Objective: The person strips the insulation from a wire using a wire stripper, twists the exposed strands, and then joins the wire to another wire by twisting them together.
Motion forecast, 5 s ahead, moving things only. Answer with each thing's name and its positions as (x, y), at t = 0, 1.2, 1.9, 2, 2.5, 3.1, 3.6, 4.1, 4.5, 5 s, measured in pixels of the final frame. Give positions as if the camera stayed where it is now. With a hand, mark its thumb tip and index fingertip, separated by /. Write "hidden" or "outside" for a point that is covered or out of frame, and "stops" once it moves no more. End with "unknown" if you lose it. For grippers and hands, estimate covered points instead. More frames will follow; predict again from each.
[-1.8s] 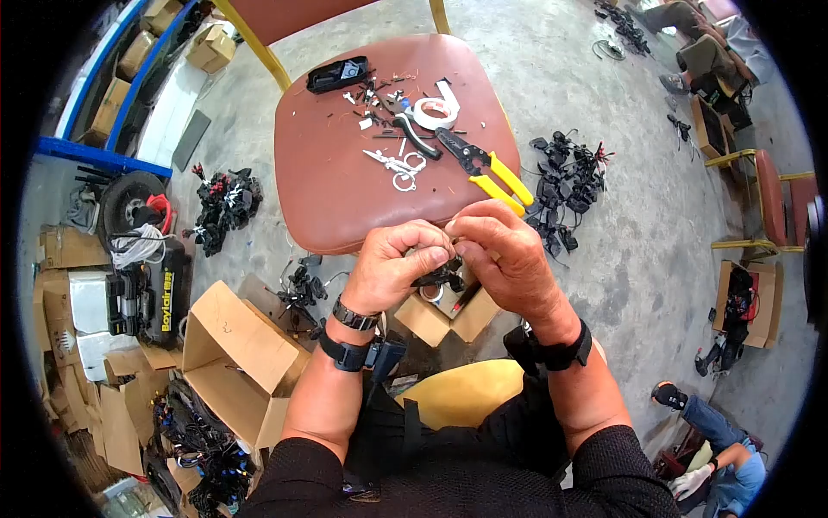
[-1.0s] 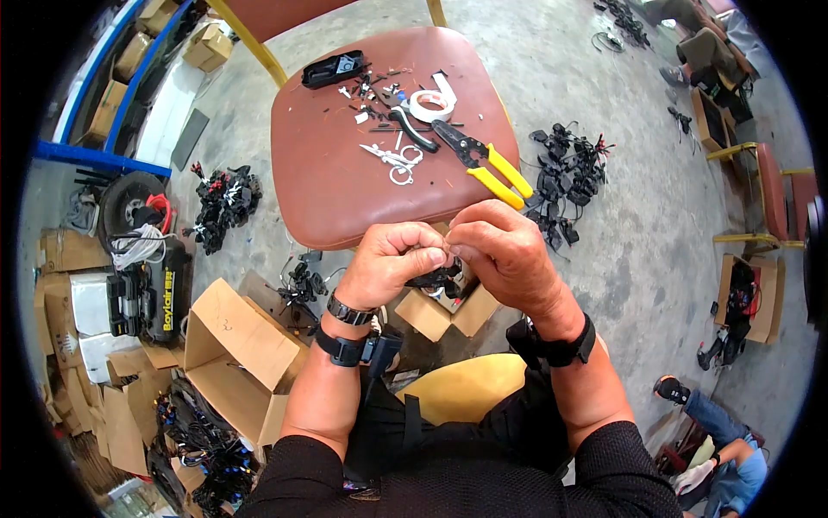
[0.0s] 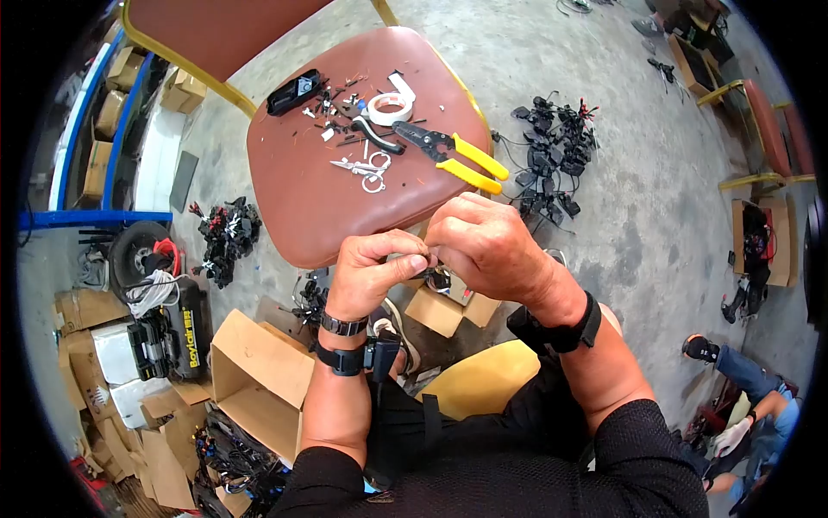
black switch assembly with wires: (431, 275) (428, 301) (434, 282) (428, 288) (430, 302) (425, 292) (430, 301) (428, 290) stops
right hand: (437, 248)/(441, 244) (442, 261)/(428, 247) (451, 250)/(440, 220) (455, 249)/(444, 211) (442, 257)/(421, 237) (454, 254)/(436, 223) (448, 260)/(431, 245) (453, 249)/(438, 210) (445, 257)/(426, 236) (445, 260)/(429, 231)

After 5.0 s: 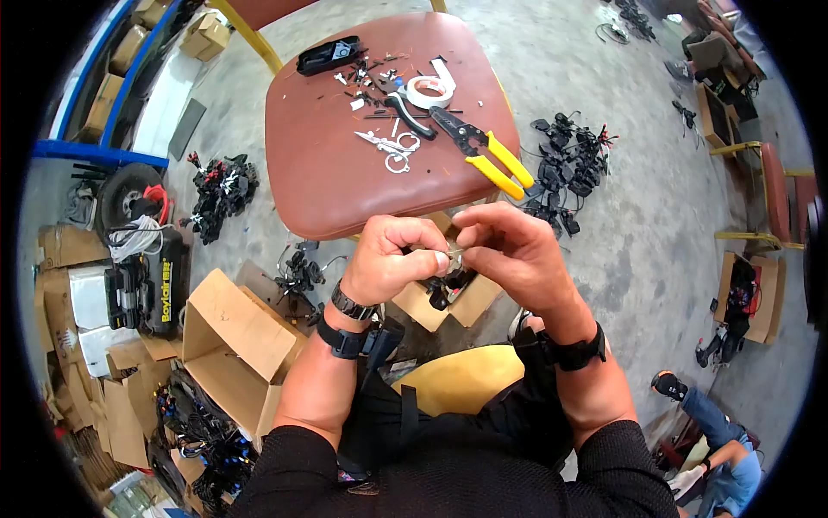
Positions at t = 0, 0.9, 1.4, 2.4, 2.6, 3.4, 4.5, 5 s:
black switch assembly with wires: (442, 286) (442, 285) (438, 279) (433, 282) (433, 282) (432, 236) hidden hidden
left hand: (438, 263)/(439, 264) (449, 273)/(447, 270) (442, 265)/(439, 261) (452, 269)/(448, 267) (444, 264)/(440, 262) (433, 193)/(423, 203) unknown
right hand: (467, 255)/(457, 223) (474, 262)/(459, 240) (476, 237)/(470, 209) (473, 260)/(460, 212) (474, 242)/(469, 194) (513, 188)/(505, 170) unknown

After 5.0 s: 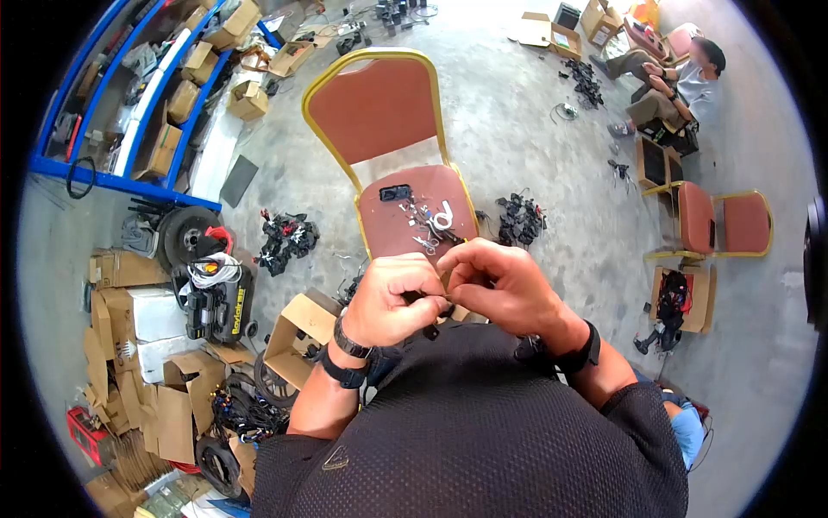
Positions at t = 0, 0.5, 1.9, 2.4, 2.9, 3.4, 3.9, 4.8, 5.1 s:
black switch assembly with wires: (428, 324) (426, 342) (433, 381) (451, 379) (462, 347) (447, 359) (505, 340) (721, 307) (732, 262)
left hand: (439, 304)/(435, 302) (425, 313)/(424, 316) (430, 343)/(431, 347) (442, 347)/(443, 348) (455, 335)/(450, 334) (448, 316)/(451, 322) (511, 318)/(510, 317) (715, 291)/(715, 294) (726, 253)/(727, 255)
right hand: (454, 294)/(445, 271) (456, 303)/(445, 285) (457, 336)/(443, 330) (471, 333)/(454, 322) (490, 325)/(474, 286) (481, 315)/(473, 298) (535, 314)/(534, 290) (726, 300)/(743, 290) (739, 257)/(750, 244)

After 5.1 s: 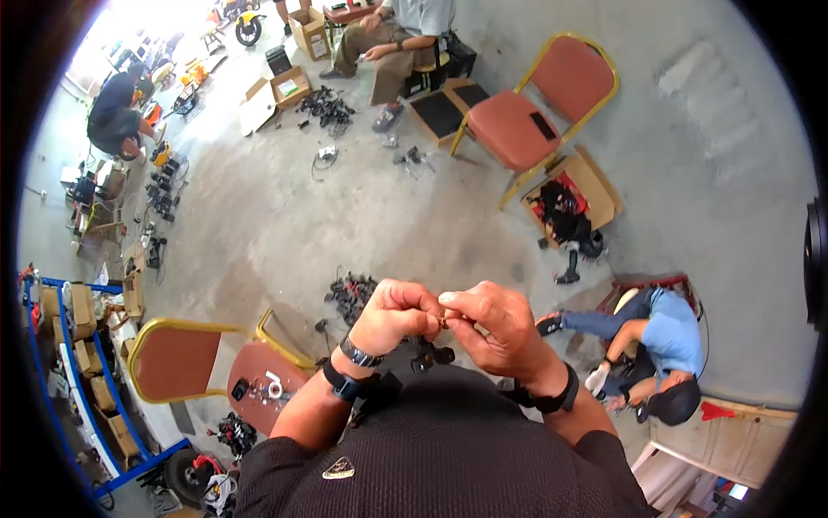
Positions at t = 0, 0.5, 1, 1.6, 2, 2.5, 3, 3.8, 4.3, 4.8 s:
black switch assembly with wires: (428, 354) (393, 179) (399, 144) (355, 241) (305, 311) (276, 234) (265, 265) (261, 252) (270, 268) (266, 260)
left hand: (431, 322)/(436, 322) (396, 171)/(393, 166) (376, 144)/(380, 141) (349, 223)/(346, 233) (288, 302)/(290, 306) (270, 231)/(266, 238) (257, 266)/(253, 270) (253, 267)/(257, 277) (251, 280)/(256, 292) (259, 272)/(263, 274)
right hand: (452, 318)/(446, 296) (417, 162)/(402, 144) (381, 122)/(363, 102) (347, 209)/(309, 218) (276, 279)/(240, 287) (256, 221)/(223, 239) (250, 238)/(218, 256) (236, 245)/(202, 260) (236, 241)/(194, 249) (245, 244)/(205, 248)

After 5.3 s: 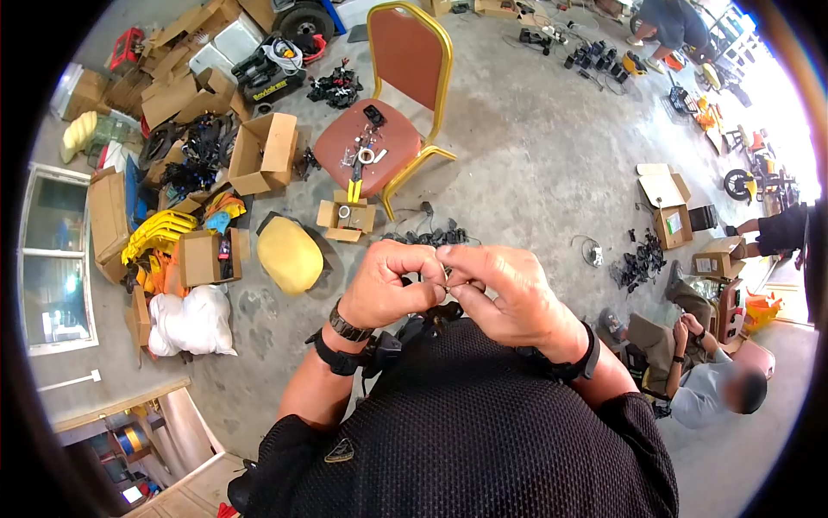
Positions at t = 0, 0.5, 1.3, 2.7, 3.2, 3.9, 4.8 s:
right hand: (461, 284)/(442, 247) (469, 290)/(464, 230) (469, 288)/(445, 238) (467, 279)/(457, 237) (448, 287)/(437, 276) (467, 289)/(456, 249) (453, 294)/(434, 266)

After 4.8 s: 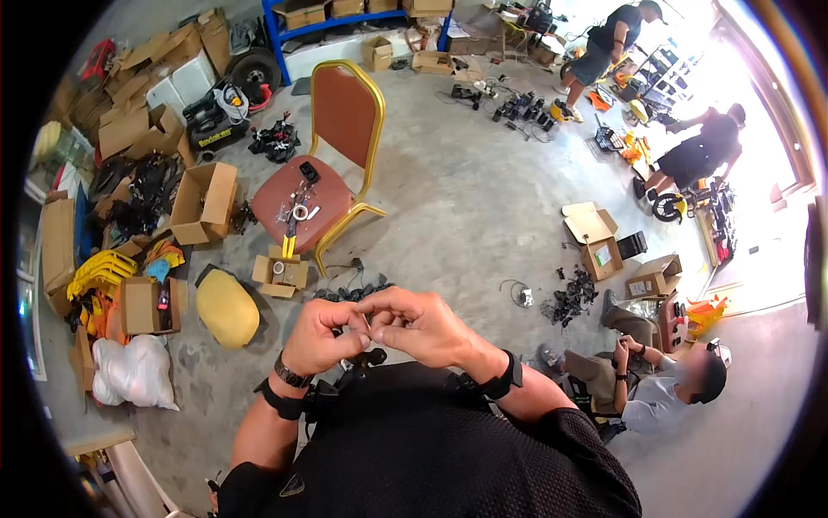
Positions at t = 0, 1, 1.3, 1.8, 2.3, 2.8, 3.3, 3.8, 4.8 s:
black switch assembly with wires: (364, 357) (363, 343) (362, 347) (356, 354) (366, 336) (355, 347) (348, 362) (314, 351) (252, 328)
left hand: (364, 342)/(361, 342) (369, 340)/(364, 338) (361, 332)/(357, 332) (352, 324)/(357, 327) (371, 333)/(368, 330) (349, 318)/(351, 324) (350, 335)/(354, 338) (327, 370)/(319, 373) (255, 327)/(249, 325)
right hand: (378, 333)/(361, 309) (384, 332)/(364, 307) (388, 322)/(375, 289) (374, 326)/(366, 315) (382, 326)/(364, 300) (391, 311)/(381, 291) (365, 326)/(346, 319) (342, 339)/(320, 321) (270, 323)/(265, 304)

